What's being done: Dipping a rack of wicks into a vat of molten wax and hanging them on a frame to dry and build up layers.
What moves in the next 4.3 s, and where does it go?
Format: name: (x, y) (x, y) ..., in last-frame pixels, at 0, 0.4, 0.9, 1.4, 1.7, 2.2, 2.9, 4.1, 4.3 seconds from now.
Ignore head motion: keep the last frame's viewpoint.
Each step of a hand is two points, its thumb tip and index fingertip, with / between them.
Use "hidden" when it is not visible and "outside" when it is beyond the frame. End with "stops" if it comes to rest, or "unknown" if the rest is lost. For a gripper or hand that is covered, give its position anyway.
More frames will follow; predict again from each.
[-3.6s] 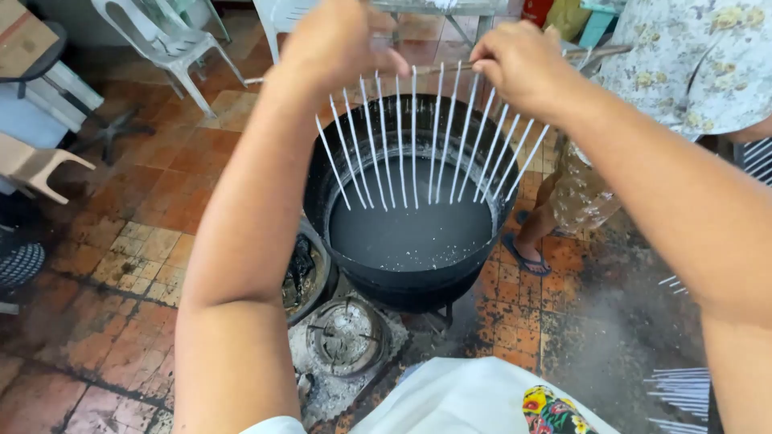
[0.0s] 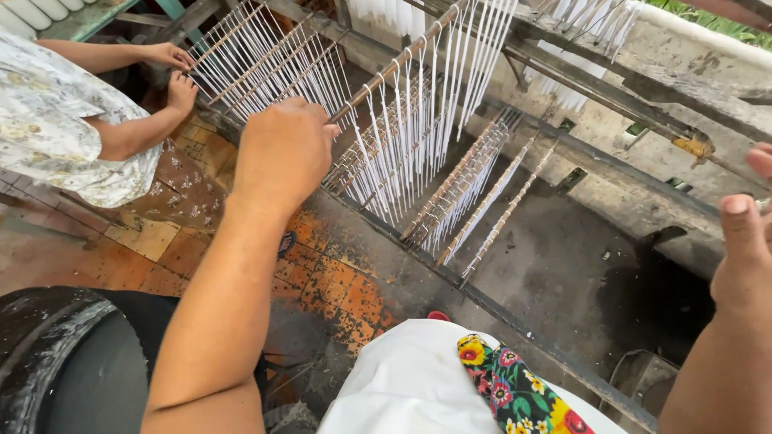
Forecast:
wooden rod with white wicks: (404, 55) (430, 108) (439, 163) (441, 164) (439, 169) (432, 174) stops
wooden rod with white wicks: (487, 201) (487, 201) (487, 201) (487, 201) (487, 201) (489, 197) (495, 176) outside outside
left hand: (339, 127)/(318, 138) (370, 183)/(360, 194) (391, 222)/(381, 225) (397, 226)/(388, 237) (399, 228)/(388, 235) (460, 269)/(442, 266) (451, 251)/(440, 260) outside outside
right hand: (723, 197)/(742, 158) (648, 203)/(661, 179) (599, 224)/(606, 205) (585, 223)/(590, 205) (578, 223)/(583, 205) (575, 223)/(580, 205) (583, 220)/(589, 202) (260, 160)/(258, 96) (165, 192)/(145, 115)

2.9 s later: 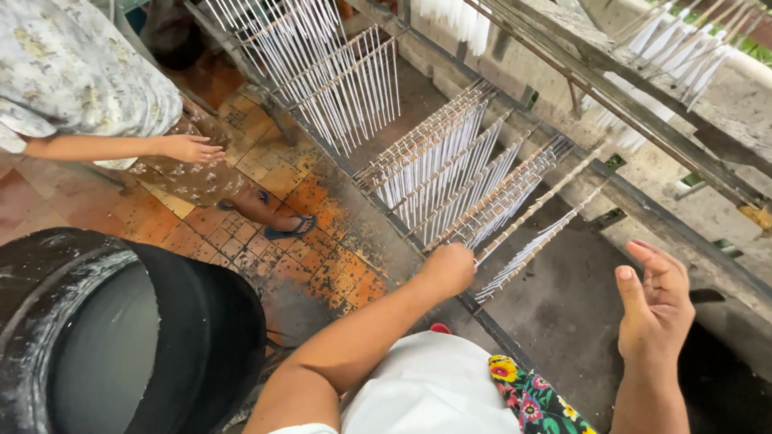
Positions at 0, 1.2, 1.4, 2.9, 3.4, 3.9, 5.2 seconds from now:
wooden rod with white wicks: (537, 203) outside outside (520, 107) (568, 79) (515, 92) (77, 227)
left hand: (472, 268)/(459, 274) outside outside unknown
right hand: (624, 268)/(634, 250) (315, 153)/(324, 87) (219, 169)/(211, 88) (746, 169)/(716, 152) (758, 155)/(733, 149) (707, 155)/(696, 148) (365, 165)/(380, 155)

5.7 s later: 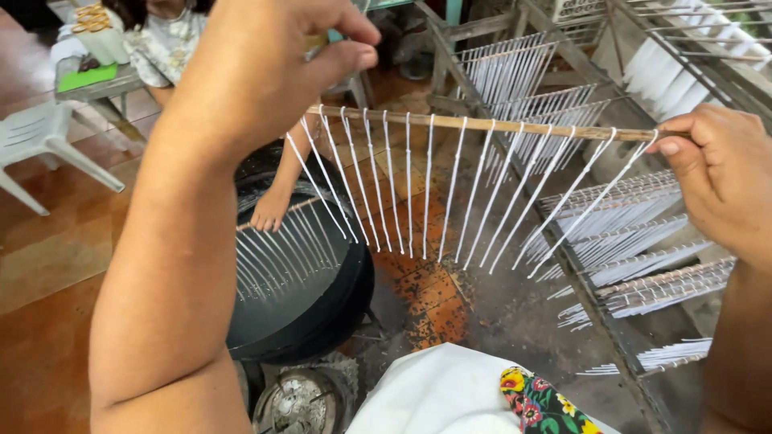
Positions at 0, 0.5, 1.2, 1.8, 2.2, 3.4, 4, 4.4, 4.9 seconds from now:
wooden rod with white wicks: (464, 123) (395, 124) (336, 113) (278, 106) (286, 107) (306, 110) (286, 122) (249, 132) (183, 135)
left hand: (370, 56)/(369, 49) (255, 100)/(252, 106) (258, 114)/(274, 71) (204, 136)/(218, 104) (201, 140)/(225, 123) (267, 120)/(261, 121) (318, 97)/(309, 108) (287, 109)/(265, 116) (78, 174)/(97, 172)
right hand: (661, 135)/(650, 145) (616, 109)/(603, 117) (516, 74)/(510, 85) (439, 50)/(427, 41) (427, 60)/(420, 52) (432, 53)/(432, 51) (410, 54)/(410, 51) (370, 55)/(369, 51) (314, 50)/(313, 48)

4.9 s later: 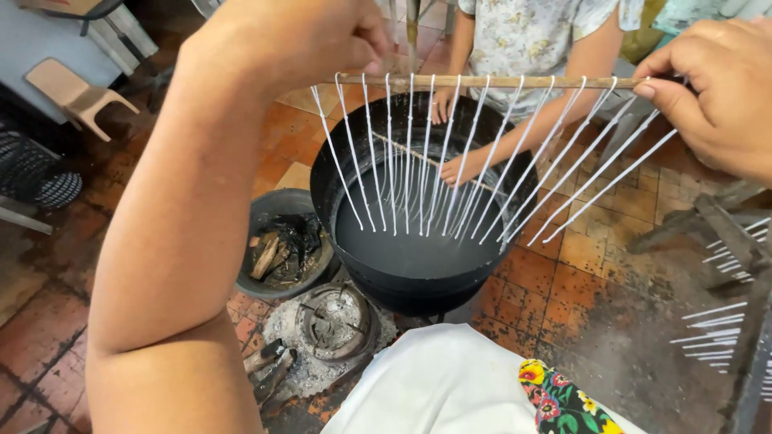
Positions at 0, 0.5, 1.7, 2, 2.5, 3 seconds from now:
wooden rod with white wicks: (452, 81) (446, 56) (397, 122) (415, 180) (427, 203) (428, 209)
left hand: (366, 63)/(377, 69) (344, 56)/(351, 56) (373, 121)/(372, 119) (380, 178)/(377, 174) (401, 207)/(400, 203) (409, 211)/(408, 210)
right hand: (640, 81)/(641, 78) (635, 54)/(635, 54) (493, 134)/(497, 122) (499, 159)/(525, 122) (482, 222)/(498, 203) (483, 229)/(494, 216)

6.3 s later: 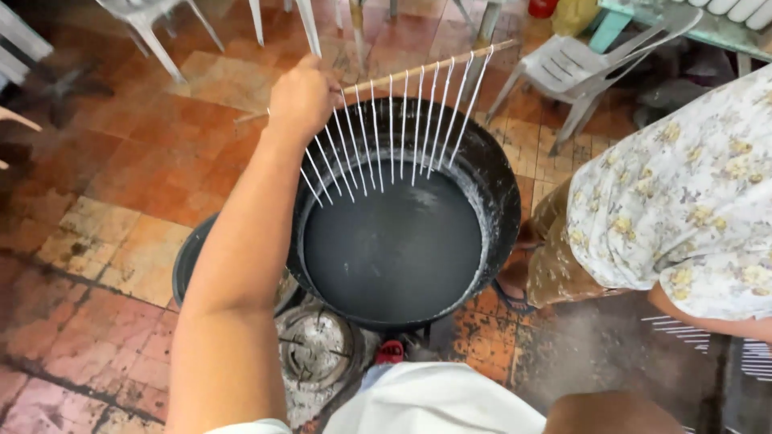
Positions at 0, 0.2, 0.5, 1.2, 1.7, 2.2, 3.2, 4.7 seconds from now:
wooden rod with white wicks: (380, 81) (378, 107) (389, 186) (392, 224) (390, 230) (391, 238) (406, 161) (378, 135)
left hand: (339, 98)/(341, 94) (339, 116)/(339, 118) (353, 197)/(350, 190) (372, 231)/(372, 229) (373, 235)/(373, 236) (374, 243)/(373, 243) (362, 165)/(357, 162) (503, 163)/(522, 145)

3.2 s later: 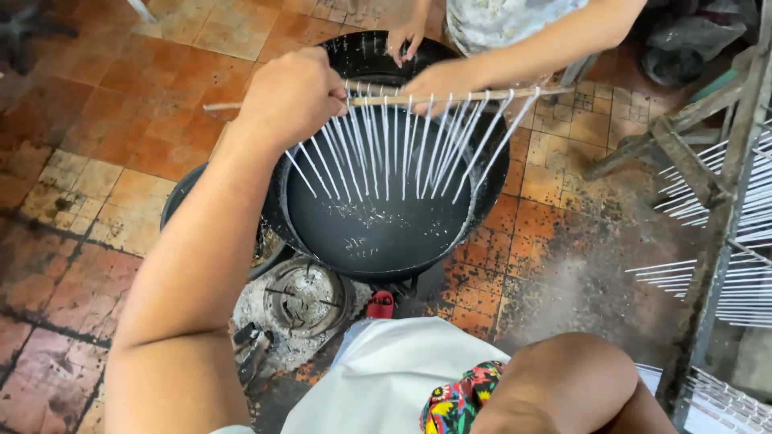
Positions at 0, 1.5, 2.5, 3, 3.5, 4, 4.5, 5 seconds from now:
wooden rod with white wicks: (388, 100) (351, 66) (355, 76) (344, 80) (344, 64) (350, 82) (348, 81) (353, 87)
left hand: (339, 105)/(334, 101) (486, 92)/(509, 69) (444, 98)/(497, 83) (413, 92)/(458, 85) (294, 76)/(333, 39) (361, 117)/(427, 87) (268, 108)/(339, 62) (306, 95)/(295, 78)
right hand: outside (577, 75)/(567, 80) (581, 81)/(569, 86) (577, 82)/(568, 84) (584, 79)/(577, 81) (592, 82)/(583, 86) (585, 84)/(579, 89) (595, 75)/(591, 77)

